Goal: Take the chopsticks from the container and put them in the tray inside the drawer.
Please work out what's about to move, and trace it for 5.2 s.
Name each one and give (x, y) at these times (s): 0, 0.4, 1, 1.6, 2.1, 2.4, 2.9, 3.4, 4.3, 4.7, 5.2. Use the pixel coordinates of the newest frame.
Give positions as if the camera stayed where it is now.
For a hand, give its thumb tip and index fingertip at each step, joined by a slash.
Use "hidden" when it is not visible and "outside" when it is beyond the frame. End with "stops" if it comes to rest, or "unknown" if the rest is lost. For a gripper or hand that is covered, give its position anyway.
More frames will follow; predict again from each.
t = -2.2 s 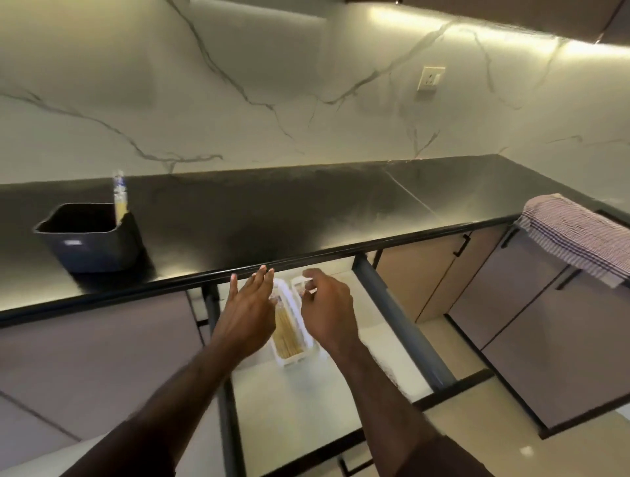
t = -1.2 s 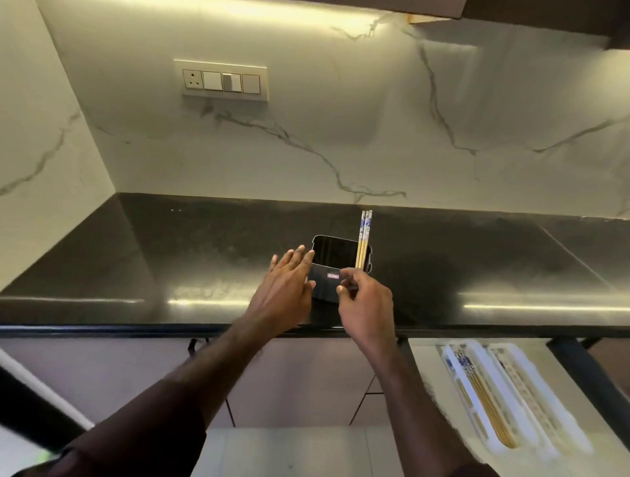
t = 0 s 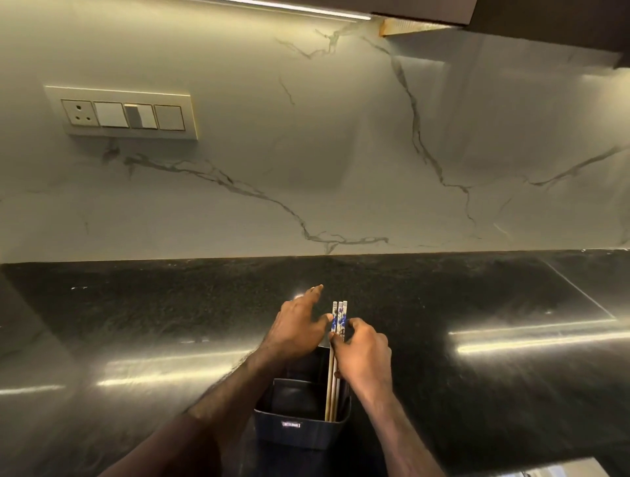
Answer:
bunch of wooden chopsticks with blue-white tops: (335, 359) (331, 361) (327, 337) (336, 271) (335, 265) (306, 303) outside hidden hidden outside outside
left hand: (330, 313)/(319, 279) (343, 320)/(333, 295) (340, 290)/(341, 280) (352, 206)/(349, 189) (352, 226)/(352, 216) (316, 247)/(325, 236) outside/(422, 451) unknown
right hand: (332, 330)/(343, 319) (334, 335)/(332, 331) (321, 337)/(322, 335) (325, 329)/(315, 342) (318, 342)/(310, 338) (289, 394)/(282, 383) outside unknown

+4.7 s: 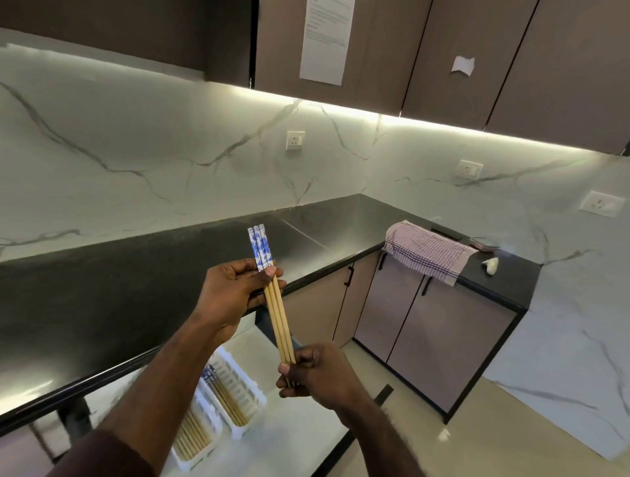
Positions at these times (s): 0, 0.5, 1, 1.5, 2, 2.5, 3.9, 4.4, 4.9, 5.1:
bunch of wooden chopsticks with blue-white tops: (275, 306) (275, 309) (262, 350) (249, 378) (238, 378) (234, 386) stops
left hand: (271, 273)/(273, 264) (270, 281)/(272, 276) (254, 329)/(256, 327) (241, 368)/(241, 367) (229, 375)/(232, 373) (236, 383)/(235, 378) (237, 385)/(233, 368) (229, 375)/(219, 355) (224, 410)/(202, 381) (225, 446)/(195, 415)
right hand: (284, 366)/(284, 372) (287, 357)/(287, 367) (280, 387)/(278, 391) (261, 406)/(264, 410) (243, 401)/(248, 401) (245, 398)/(248, 396) (242, 395)/(246, 392) (237, 382)/(247, 371) (250, 410)/(248, 373) (259, 425)/(254, 386)

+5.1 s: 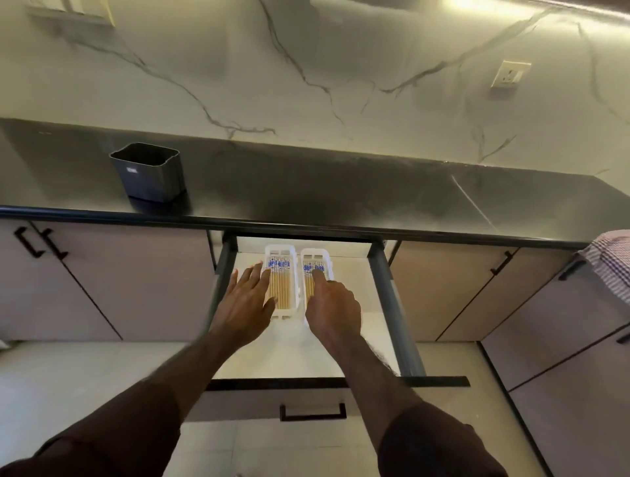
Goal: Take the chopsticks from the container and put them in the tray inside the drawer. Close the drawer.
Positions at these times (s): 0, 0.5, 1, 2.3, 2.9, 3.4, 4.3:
kitchen drawer with black handle: (307, 327) (307, 327) (307, 327) (304, 306) (305, 280) (308, 270) (305, 258)
left hand: (276, 294)/(268, 262) (257, 364)/(235, 320) (250, 426)/(231, 375) (258, 353)/(233, 324) (257, 285)/(240, 261) (258, 263)/(242, 240) (272, 247)/(258, 224)
right hand: (303, 296)/(314, 267) (294, 350)/(307, 323) (298, 419)/(306, 413) (307, 376)/(310, 371) (307, 308)/(309, 306) (307, 276)/(308, 273) (305, 253)/(308, 252)

